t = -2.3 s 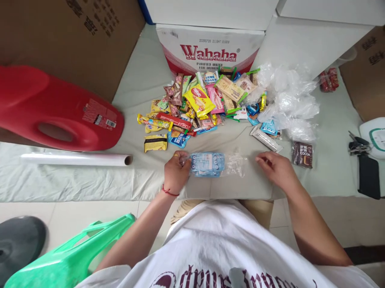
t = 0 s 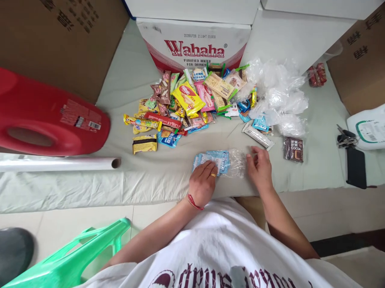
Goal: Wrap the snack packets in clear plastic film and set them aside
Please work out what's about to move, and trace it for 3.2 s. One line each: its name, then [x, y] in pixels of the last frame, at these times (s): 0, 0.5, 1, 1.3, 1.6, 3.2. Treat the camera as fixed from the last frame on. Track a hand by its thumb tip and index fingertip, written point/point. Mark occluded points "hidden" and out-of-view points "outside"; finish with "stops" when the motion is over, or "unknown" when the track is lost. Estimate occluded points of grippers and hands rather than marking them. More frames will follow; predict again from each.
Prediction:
light blue snack packet: [214, 162] [214, 160] [214, 161] [214, 161] [208, 162] [293, 148]
clear plastic film sheet: [223, 162] [220, 161] [215, 161] [215, 161] [208, 161] [293, 148]
left hand: [214, 171]/[220, 167] [217, 176]/[224, 162] [206, 173]/[208, 155] [219, 182]/[224, 164] [215, 178]/[221, 161] [202, 167]/[202, 162]
right hand: [248, 155]/[249, 147] [233, 155]/[231, 155] [206, 161]/[207, 149] [239, 154]/[231, 147] [227, 170]/[214, 157] [287, 145]/[297, 144]

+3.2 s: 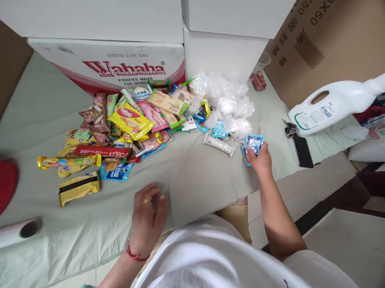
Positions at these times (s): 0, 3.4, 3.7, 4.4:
light blue snack packet: [253, 147] hidden [253, 75] [253, 75]
clear plastic film sheet: [253, 147] hidden [253, 75] [253, 75]
clear plastic film sheet: hidden [189, 156] [187, 157] [196, 162]
left hand: [163, 196]/[162, 190] [184, 156]/[187, 155] [182, 151]/[182, 157] [178, 153]/[177, 156]

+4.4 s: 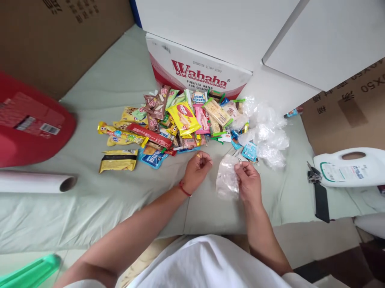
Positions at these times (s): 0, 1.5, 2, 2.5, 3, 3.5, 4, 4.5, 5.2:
clear plastic film sheet: [228, 177] [219, 179] [230, 177] [230, 174] [231, 176] [227, 183] [224, 191] [284, 243] [280, 237]
left hand: [216, 162]/[211, 164] [220, 168]/[215, 168] [211, 160]/[202, 162] [213, 168]/[201, 160] [214, 175]/[201, 169] [199, 183]/[193, 180] [202, 173]/[205, 177] [244, 189]/[244, 170] [251, 194]/[239, 192]
right hand: [235, 165]/[237, 167] [238, 184]/[238, 181] [262, 181]/[264, 178] [261, 170]/[262, 166] [261, 170]/[263, 167] [261, 172]/[258, 167] [261, 172]/[256, 170] [257, 177]/[251, 173] [248, 178]/[246, 174]

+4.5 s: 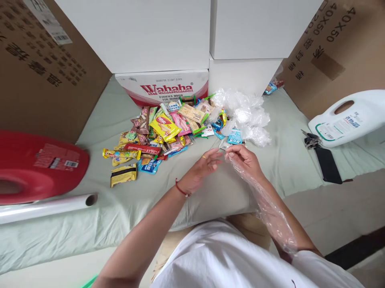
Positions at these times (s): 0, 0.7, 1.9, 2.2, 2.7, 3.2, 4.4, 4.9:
clear plastic film sheet: [265, 204] [268, 204] [252, 198] [250, 197] [210, 188] [186, 194] [195, 193] [195, 182]
left hand: [218, 167]/[221, 153] [227, 170]/[221, 173] [278, 181]/[285, 154] [254, 185]/[253, 178] [196, 181]/[190, 178] [169, 203]/[166, 194] [161, 184]/[165, 191] [166, 171]/[167, 179]
right hand: [230, 154]/[226, 153] [226, 159]/[228, 156] [221, 207]/[221, 202] [226, 213]/[226, 208] [236, 186]/[234, 183] [202, 179]/[206, 181] [217, 177]/[218, 169] [188, 188]/[189, 174]

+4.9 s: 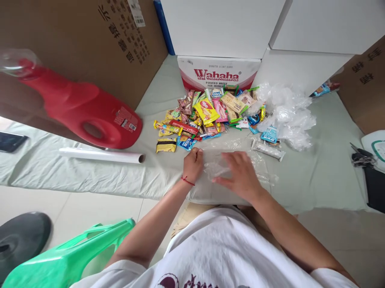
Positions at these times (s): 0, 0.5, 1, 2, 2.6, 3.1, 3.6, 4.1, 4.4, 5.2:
clear plastic film sheet: [232, 164] [232, 169] [238, 173] [228, 173] [228, 173] [228, 173] [228, 172] [224, 161] [223, 159] [222, 171]
beige cracker packet with green ends: [234, 103] [234, 103] [234, 103] [234, 107] [224, 169] [226, 169] [226, 169] [226, 169] [229, 168] [223, 170]
left hand: [201, 149]/[200, 157] [201, 146]/[198, 144] [218, 157]/[218, 148] [216, 159]/[217, 148] [209, 155]/[211, 145] [206, 170]/[212, 160] [198, 194]/[204, 193] [186, 162]/[186, 155] [219, 174]/[228, 167] unknown
right hand: [222, 168]/[224, 156] [215, 208]/[213, 211] [205, 213]/[207, 213] [231, 117]/[241, 111] [229, 176]/[225, 165] [242, 205]/[238, 181] [260, 183]/[255, 185] [246, 146]/[245, 144] [225, 147]/[227, 143] [220, 192]/[216, 184]

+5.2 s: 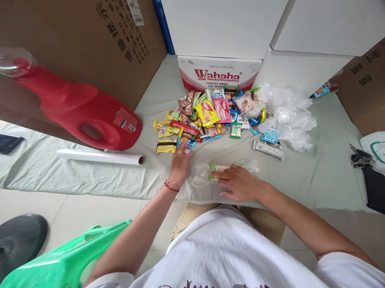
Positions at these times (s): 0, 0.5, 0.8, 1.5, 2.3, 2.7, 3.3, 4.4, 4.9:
clear plastic film sheet: [223, 172] [233, 170] [238, 173] [222, 166] [233, 162] [271, 175] [324, 150] stops
beige cracker packet with green ends: [224, 171] [227, 172] [230, 172] [222, 165] [231, 162] [269, 175] [323, 150] stops
crumpled clear plastic film: hidden hidden hidden hidden hidden hidden hidden [216, 147] [222, 159]
right hand: [221, 194]/[216, 186] [229, 193]/[225, 188] [256, 158]/[254, 154] [229, 169]/[226, 171] [258, 185]/[251, 184] [265, 180]/[260, 173] [321, 146]/[330, 145] [258, 133]/[262, 129] [234, 160]/[237, 163]

